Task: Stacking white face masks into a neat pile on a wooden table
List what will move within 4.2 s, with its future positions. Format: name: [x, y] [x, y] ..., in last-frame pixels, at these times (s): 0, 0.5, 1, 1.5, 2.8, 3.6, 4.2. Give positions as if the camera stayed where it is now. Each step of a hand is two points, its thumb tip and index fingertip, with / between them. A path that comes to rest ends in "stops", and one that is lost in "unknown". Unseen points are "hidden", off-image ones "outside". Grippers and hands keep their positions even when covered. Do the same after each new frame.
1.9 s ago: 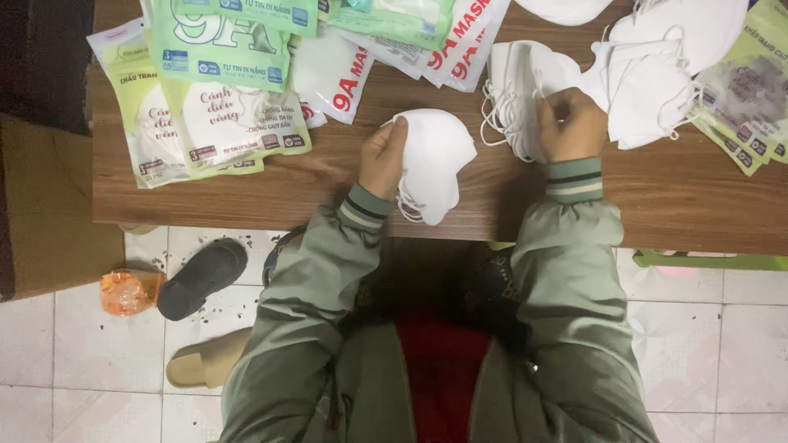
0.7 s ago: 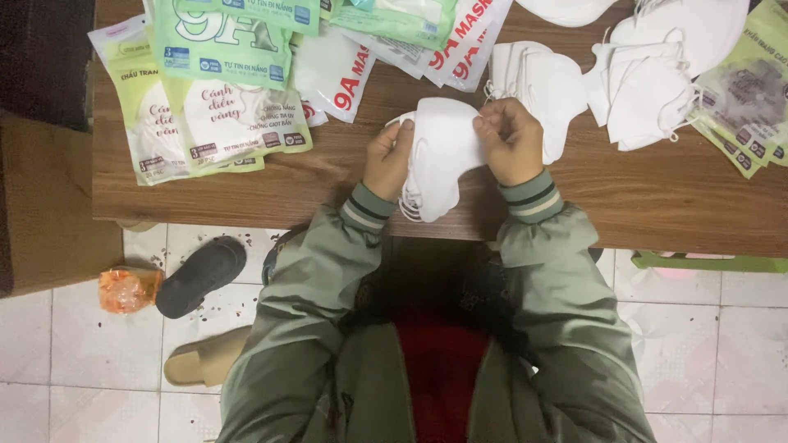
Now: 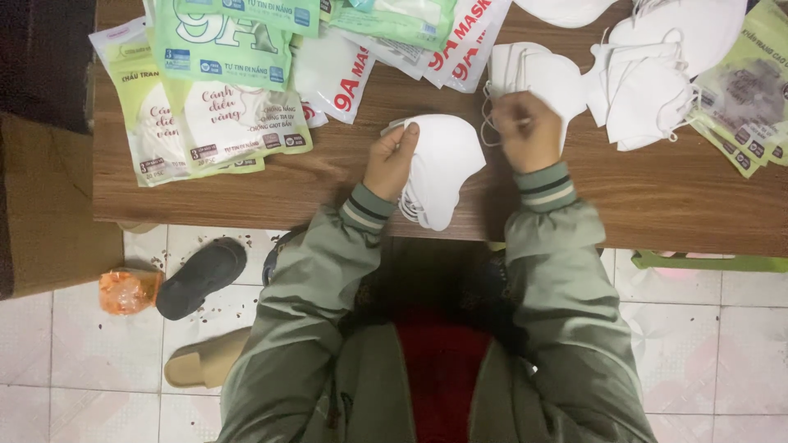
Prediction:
stack of white face masks: [438, 166] [436, 167] [429, 159] [421, 171] [438, 182] [437, 170] [438, 170]
white folded face mask: [554, 84] [551, 94] [477, 103] [429, 149] [453, 195] hidden hidden
left hand: [410, 126]/[423, 131] [413, 125]/[425, 132] [404, 119]/[412, 111] [398, 115]/[409, 115] [454, 170]/[447, 131] [436, 131]/[441, 120] [440, 135]/[443, 130]
right hand: [494, 109]/[496, 101] [549, 115]/[547, 106] [484, 129]/[486, 124] [423, 162]/[428, 151] [474, 148]/[480, 141] [527, 136]/[536, 115] [524, 125]/[533, 119]

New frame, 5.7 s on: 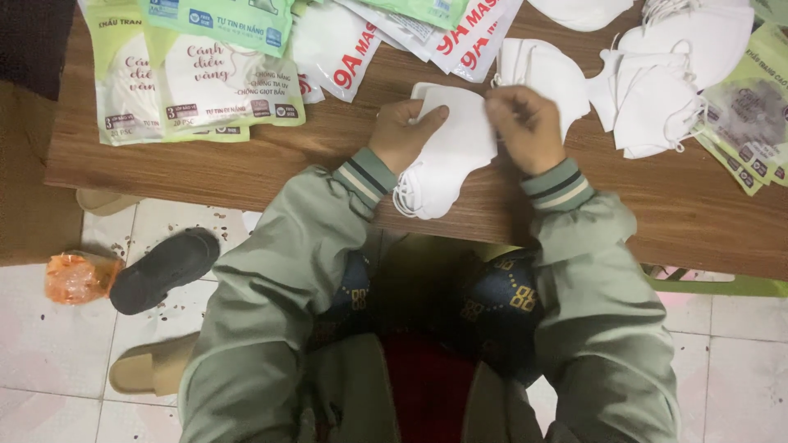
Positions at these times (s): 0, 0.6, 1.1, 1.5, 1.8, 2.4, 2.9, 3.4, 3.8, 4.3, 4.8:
stack of white face masks: [443, 153] [442, 148] [442, 147] [438, 145] [431, 162] [440, 157] [449, 153] [439, 153] [433, 155] stops
white folded face mask: [558, 81] [552, 84] [547, 94] [528, 107] [455, 121] [455, 146] hidden hidden hidden hidden hidden
white folded face mask: hidden hidden hidden hidden [556, 81] [556, 81] [556, 81] [546, 85] [491, 84] [439, 154] hidden
left hand: [445, 110]/[450, 115] [443, 100]/[442, 111] [445, 97]/[439, 107] [434, 94]/[437, 108] [429, 98]/[436, 111] [433, 101]/[446, 112] [448, 111]/[425, 84] [427, 118]/[440, 107] [428, 102]/[431, 108] [420, 108]/[416, 114] [422, 114]/[422, 127]
right hand: [488, 104]/[487, 98] [532, 112]/[542, 105] [554, 83]/[558, 95] [524, 85]/[530, 96] [443, 145]/[447, 147] [462, 122]/[476, 100] [485, 105]/[499, 87] [540, 104]/[538, 99] [493, 116]/[492, 111] [466, 133]/[456, 134] [531, 124]/[534, 114]

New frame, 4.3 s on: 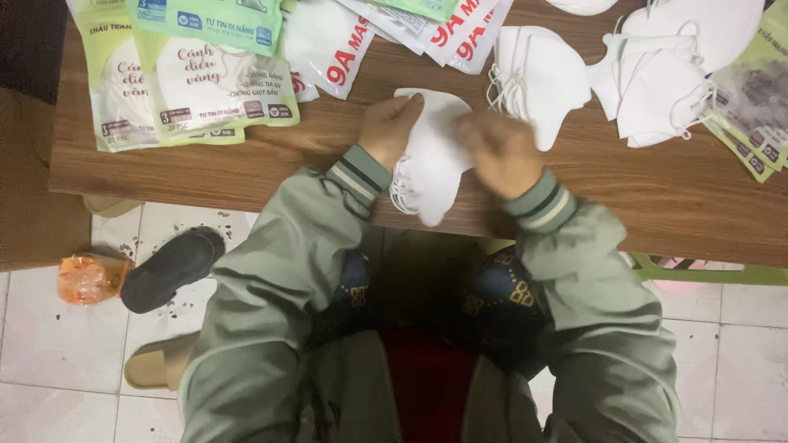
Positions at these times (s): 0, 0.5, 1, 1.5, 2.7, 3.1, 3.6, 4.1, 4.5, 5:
stack of white face masks: [431, 156] [434, 152] [434, 149] [427, 159] [438, 157] [441, 148] [438, 146] [446, 141] [445, 141] [435, 141]
white folded face mask: [555, 81] [554, 73] [502, 110] [457, 106] [450, 135] [445, 141] hidden hidden hidden hidden
white folded face mask: hidden hidden hidden [555, 75] [555, 75] [555, 75] [555, 75] [555, 75] [553, 64] [513, 84]
left hand: [420, 101]/[416, 106] [421, 107]/[422, 121] [419, 96]/[426, 83] [415, 90]/[423, 84] [410, 82]/[434, 87] [418, 85]/[428, 84] [418, 90]/[423, 71] [432, 105]/[445, 92] [431, 105]/[445, 91] [432, 97]/[438, 92]
right hand: [466, 127]/[456, 128] [536, 113]/[539, 103] [539, 80]/[540, 84] [457, 142]/[454, 131] [484, 97]/[487, 99] [471, 99]/[471, 92] [458, 112]/[456, 85] [514, 90]/[518, 67] [530, 103]/[537, 85] [538, 77]/[535, 83]

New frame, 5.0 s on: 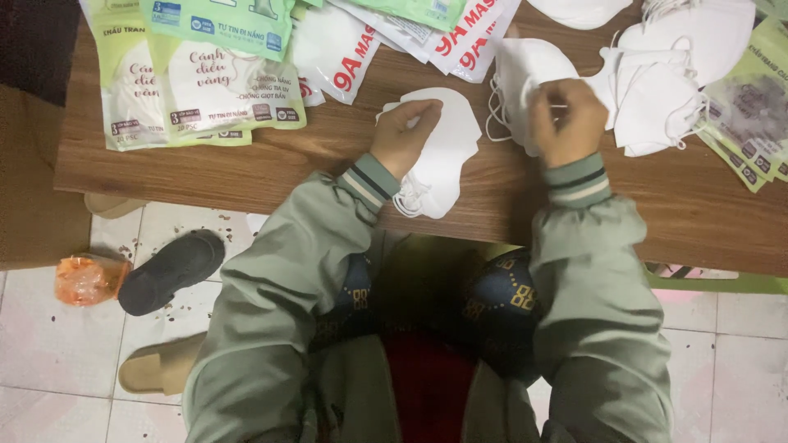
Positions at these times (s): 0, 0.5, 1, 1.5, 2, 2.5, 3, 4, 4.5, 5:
stack of white face masks: [440, 150] [431, 162] [444, 149] [442, 149] [428, 160] [440, 153] [440, 154] [436, 148] [425, 157] [439, 147]
white folded face mask: [522, 96] [445, 139] hidden hidden hidden hidden hidden hidden hidden hidden
white folded face mask: hidden [549, 95] [546, 80] [545, 89] [444, 127] [449, 146] hidden hidden hidden hidden
white folded face mask: hidden hidden hidden hidden [540, 84] [540, 84] [539, 72] [482, 93] [436, 118] hidden
left hand: [438, 108]/[443, 103] [423, 110]/[422, 114] [422, 102]/[434, 115] [422, 102]/[417, 126] [410, 98]/[423, 102] [422, 97]/[440, 106] [430, 107]/[432, 107] [411, 93]/[424, 102] [403, 86]/[414, 86] [417, 100]/[426, 98]
right hand: [540, 91]/[537, 97] [434, 163]/[436, 166] [522, 117]/[541, 114] [556, 89]/[555, 94] [438, 154]/[444, 151] [464, 126]/[473, 92] [511, 100]/[522, 83] [508, 115]/[501, 104] [430, 163]/[428, 153] [499, 107]/[507, 94]

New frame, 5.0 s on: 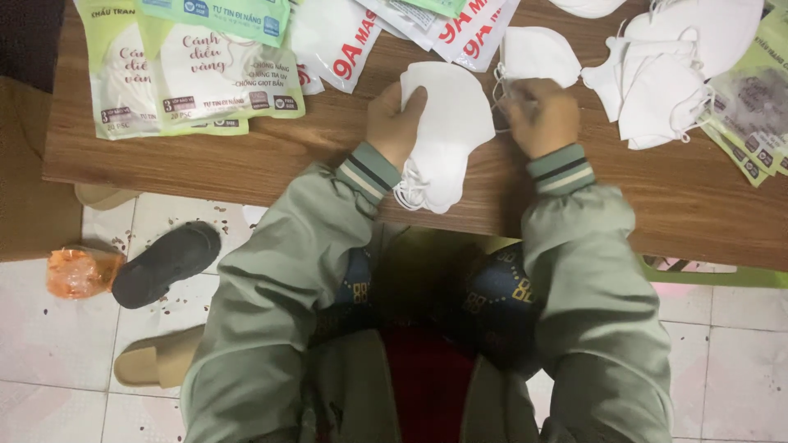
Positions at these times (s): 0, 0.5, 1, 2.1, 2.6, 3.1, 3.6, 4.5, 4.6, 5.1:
stack of white face masks: [441, 138] [448, 138] [452, 145] [433, 158] [441, 151] [445, 139] [442, 144] [448, 149] [450, 142] [448, 128]
white folded face mask: [540, 59] [549, 65] [544, 105] [496, 170] hidden hidden hidden hidden hidden hidden
white folded face mask: hidden hidden [549, 79] [549, 79] [538, 81] [541, 76] [455, 104] [453, 140] [454, 134] [462, 115]
left hand: [419, 89]/[428, 87] [428, 91]/[436, 90] [435, 99]/[440, 94] [423, 91]/[415, 89] [412, 91]/[416, 86] [428, 82]/[433, 81] [428, 75]/[425, 78] [430, 95]/[428, 95] [421, 92]/[425, 88] [425, 67]/[438, 64]
right hand: [503, 98]/[511, 84] [511, 112]/[535, 83] [538, 110]/[538, 87] [474, 145]/[474, 126] [526, 127]/[535, 115] [557, 94]/[555, 96] [481, 117]/[486, 103] [479, 106]/[486, 103] [487, 100]/[490, 98] [500, 77]/[500, 77]

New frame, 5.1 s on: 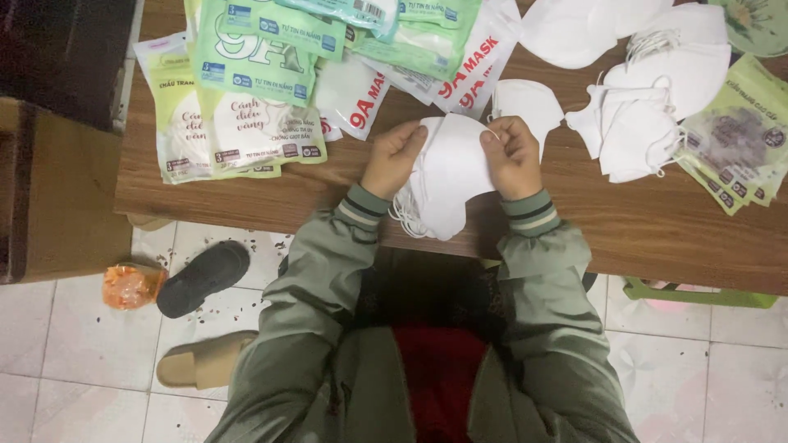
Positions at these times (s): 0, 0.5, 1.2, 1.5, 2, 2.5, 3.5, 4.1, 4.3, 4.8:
white folded face mask: [529, 106] [529, 106] [526, 116] [512, 135] [507, 146] [508, 143] [443, 164] hidden hidden hidden
white folded face mask: hidden hidden hidden hidden [526, 105] [526, 105] [526, 105] [509, 129] [508, 129] [516, 137]
left hand: [421, 126]/[433, 122] [430, 135]/[443, 135] [405, 125]/[413, 127] [404, 124]/[413, 126] [401, 126]/[409, 128] [402, 124]/[411, 126] [418, 129]/[429, 126] [406, 127]/[413, 125] stops
right hand: [489, 130]/[489, 129] [479, 134]/[482, 130] [515, 142]/[521, 133] [510, 152]/[510, 153] [504, 140]/[539, 112] [521, 127]/[537, 113] [450, 149]/[461, 136] [506, 141]/[537, 112] [507, 142]/[539, 114] [525, 123]/[532, 114]

